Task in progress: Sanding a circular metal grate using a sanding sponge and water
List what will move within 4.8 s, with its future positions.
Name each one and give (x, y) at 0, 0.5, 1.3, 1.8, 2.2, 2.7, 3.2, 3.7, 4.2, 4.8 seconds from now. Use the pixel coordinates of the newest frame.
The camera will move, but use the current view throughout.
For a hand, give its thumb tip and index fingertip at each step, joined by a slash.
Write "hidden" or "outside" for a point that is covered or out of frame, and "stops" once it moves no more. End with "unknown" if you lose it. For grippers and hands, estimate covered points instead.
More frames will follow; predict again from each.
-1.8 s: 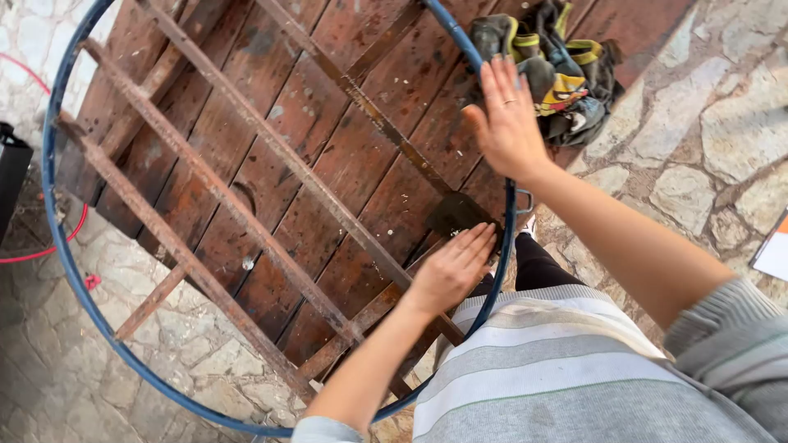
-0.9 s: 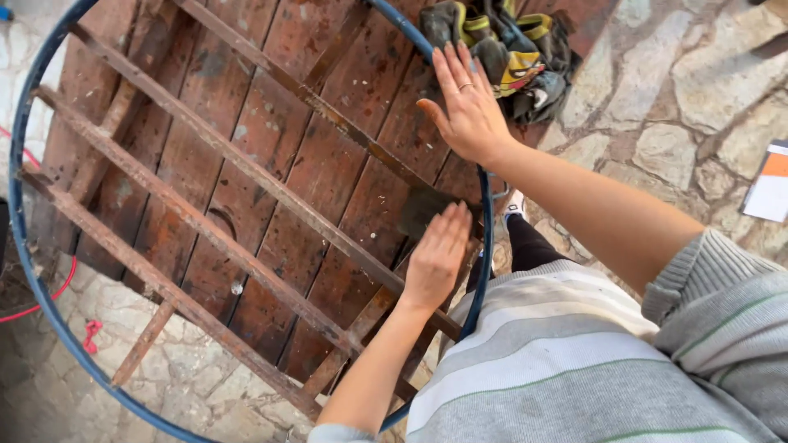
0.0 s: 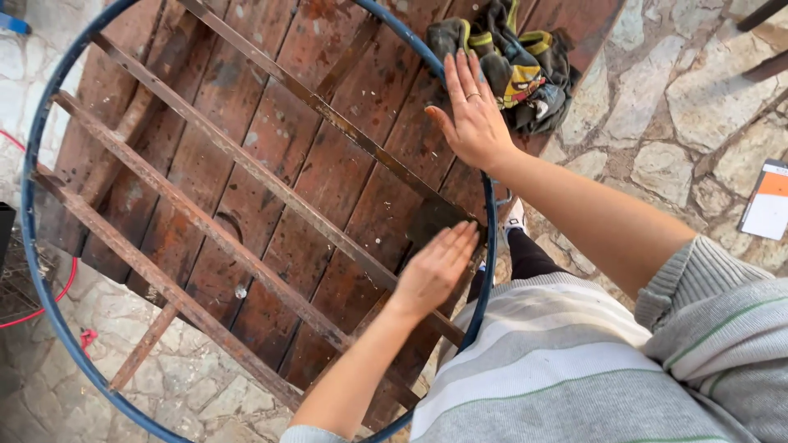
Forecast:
dark sanding pad: (438, 223) (432, 220) (409, 200) (388, 186) (394, 187) (410, 201) (436, 213) (374, 170) (413, 193) (385, 184)
left hand: (457, 256)/(479, 238) (455, 248)/(476, 231) (446, 226)/(444, 201) (418, 212)/(426, 184) (428, 212)/(435, 185) (436, 229)/(447, 203) (461, 252)/(477, 222) (406, 194)/(408, 166) (444, 231)/(451, 202) (427, 213)/(426, 186)

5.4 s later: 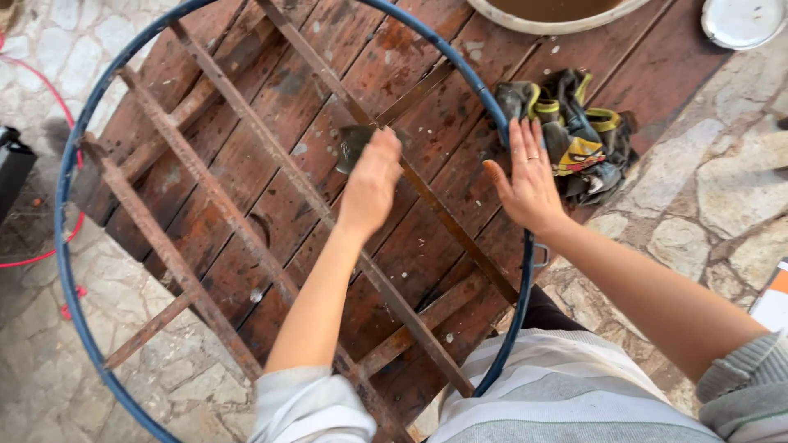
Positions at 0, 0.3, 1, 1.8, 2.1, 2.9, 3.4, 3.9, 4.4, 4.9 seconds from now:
dark sanding pad: (364, 146) (360, 149) (386, 188) (456, 246) (442, 236) (459, 259) (469, 276) (452, 260) (428, 241) (436, 270)
left hand: (400, 166)/(398, 140) (390, 167)/(388, 139) (419, 209)/(417, 182) (470, 277)/(494, 264) (456, 277)/(479, 253) (487, 293)/(495, 267) (492, 311)/(508, 286) (478, 291)/(486, 259) (455, 269)/(468, 244) (454, 286)/(461, 265)

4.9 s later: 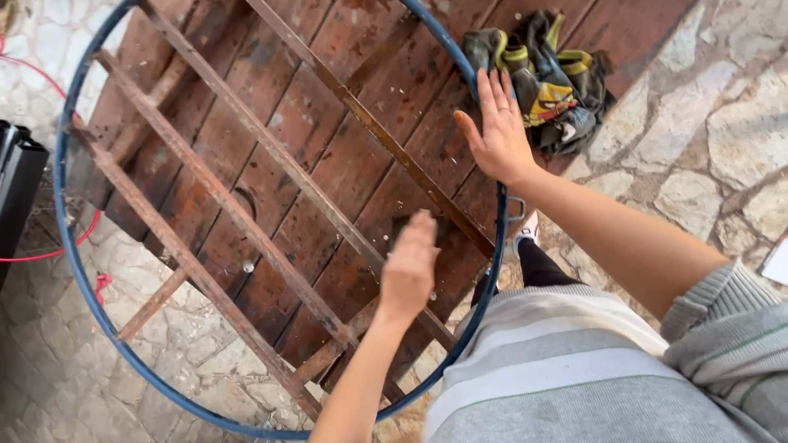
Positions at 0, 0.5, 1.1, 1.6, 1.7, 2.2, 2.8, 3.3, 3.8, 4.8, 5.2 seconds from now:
dark sanding pad: (410, 229) (447, 235) (419, 211) (401, 204) (410, 204) (409, 216) (429, 222) (368, 172) (300, 251) (280, 288) (280, 319)
gray and yellow rag: (542, 84) (542, 84) (542, 84) (542, 84) (542, 84) (542, 84) (542, 84) (542, 84) (524, 82) (410, 167) (364, 115)
left hand: (429, 244)/(434, 222) (488, 267)/(489, 239) (451, 239)/(460, 214) (430, 226)/(436, 199) (448, 225)/(448, 201) (436, 232)/(438, 211) (463, 252)/(460, 227) (402, 175)/(391, 152) (310, 265)/(297, 236) (288, 302)/(273, 273) (283, 334)/(271, 302)
right hand: (459, 115)/(481, 71) (456, 115)/(479, 73) (454, 117)/(476, 75) (454, 114)/(476, 72) (454, 114)/(477, 74) (453, 116)/(476, 73) (448, 120)/(474, 73) (461, 115)/(474, 75) (554, 66)/(545, 36) (417, 174)/(380, 145) (359, 120)/(334, 89)

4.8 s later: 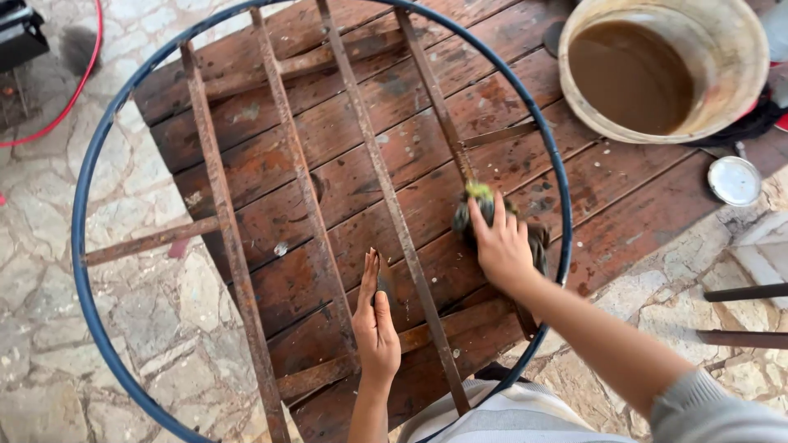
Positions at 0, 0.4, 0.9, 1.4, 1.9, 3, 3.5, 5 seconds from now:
dark sanding pad: (377, 277) (361, 307) (401, 303) (433, 265) outside (594, 97) (641, 42) (399, 166)
gray and yellow rag: (495, 229) (472, 172) (501, 263) (596, 209) (633, 190) stops
left hand: (379, 293)/(375, 260) (363, 323)/(356, 288) (362, 310)/(370, 306) (403, 272)/(417, 259) (603, 9)/outside (628, 105)/(624, 105) (663, 17)/(621, 30) (402, 193)/(385, 167)
right hand: (490, 238)/(472, 201) (458, 174)/(451, 142) (502, 284)/(484, 249) (606, 209)/(613, 172) (628, 213)/(619, 181) (622, 211)/(615, 179) (620, 212)/(611, 175) (610, 201)/(621, 168)

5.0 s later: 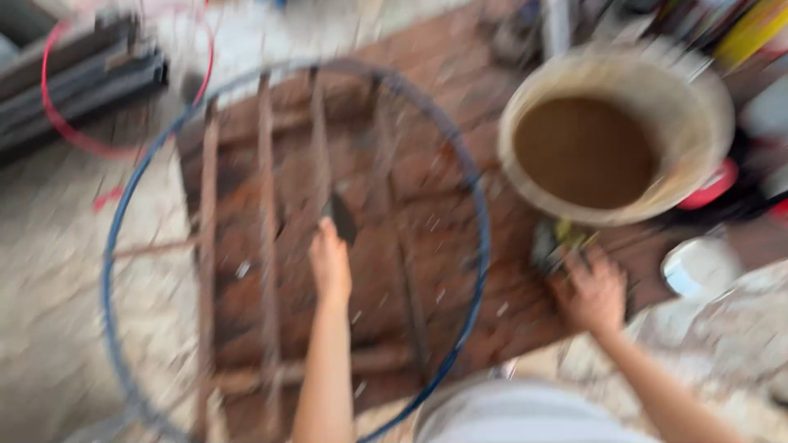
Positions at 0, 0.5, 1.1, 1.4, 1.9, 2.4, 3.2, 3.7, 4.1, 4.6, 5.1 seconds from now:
dark sanding pad: (340, 219) (397, 304) (397, 262) (399, 268) (403, 303) (392, 286) (396, 301) (410, 352) (401, 305) (411, 312) (401, 277)
left hand: (342, 243)/(325, 220) (414, 330)/(423, 317) (407, 286)/(418, 269) (406, 298)/(421, 279) (399, 334)/(420, 321) (395, 312)/(408, 296) (401, 329)/(414, 307) (400, 382)/(424, 373) (400, 342)/(418, 321) (423, 329)/(432, 319) (426, 276)/(427, 266)
right hand: (555, 279)/(563, 248) (548, 264)/(565, 243) (550, 262)/(566, 243) (551, 263)/(568, 244) (554, 267)/(571, 247) (555, 267)/(572, 247) (557, 267)/(570, 247) (559, 268)/(575, 246) (558, 267)/(575, 243) (557, 266)/(575, 241) (553, 261)/(572, 236)

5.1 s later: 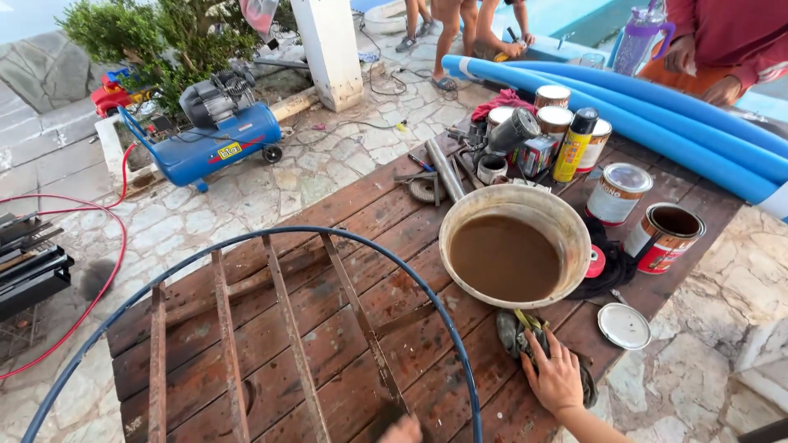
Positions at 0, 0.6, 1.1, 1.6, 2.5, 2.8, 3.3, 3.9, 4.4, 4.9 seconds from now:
dark sanding pad: (394, 420) outside (389, 416) (370, 365) (370, 352) (380, 372) (375, 362) (386, 415) (367, 357) (379, 399)
left hand: (419, 410)/(417, 398) (431, 442)/(418, 438) outside/(424, 430) (392, 390)/(391, 363) (389, 362)/(377, 344) (400, 391)/(390, 365) (398, 375)/(385, 353) (424, 440)/(410, 420) (392, 405)/(378, 399) (411, 421)/(402, 412)
right hand: (522, 356)/(527, 329) (525, 357)/(529, 331) (525, 355)/(529, 330) (525, 357)/(527, 334) (524, 361)/(525, 337) (526, 364)/(526, 341) (525, 364)/(522, 340) (527, 368)/(521, 346) stops

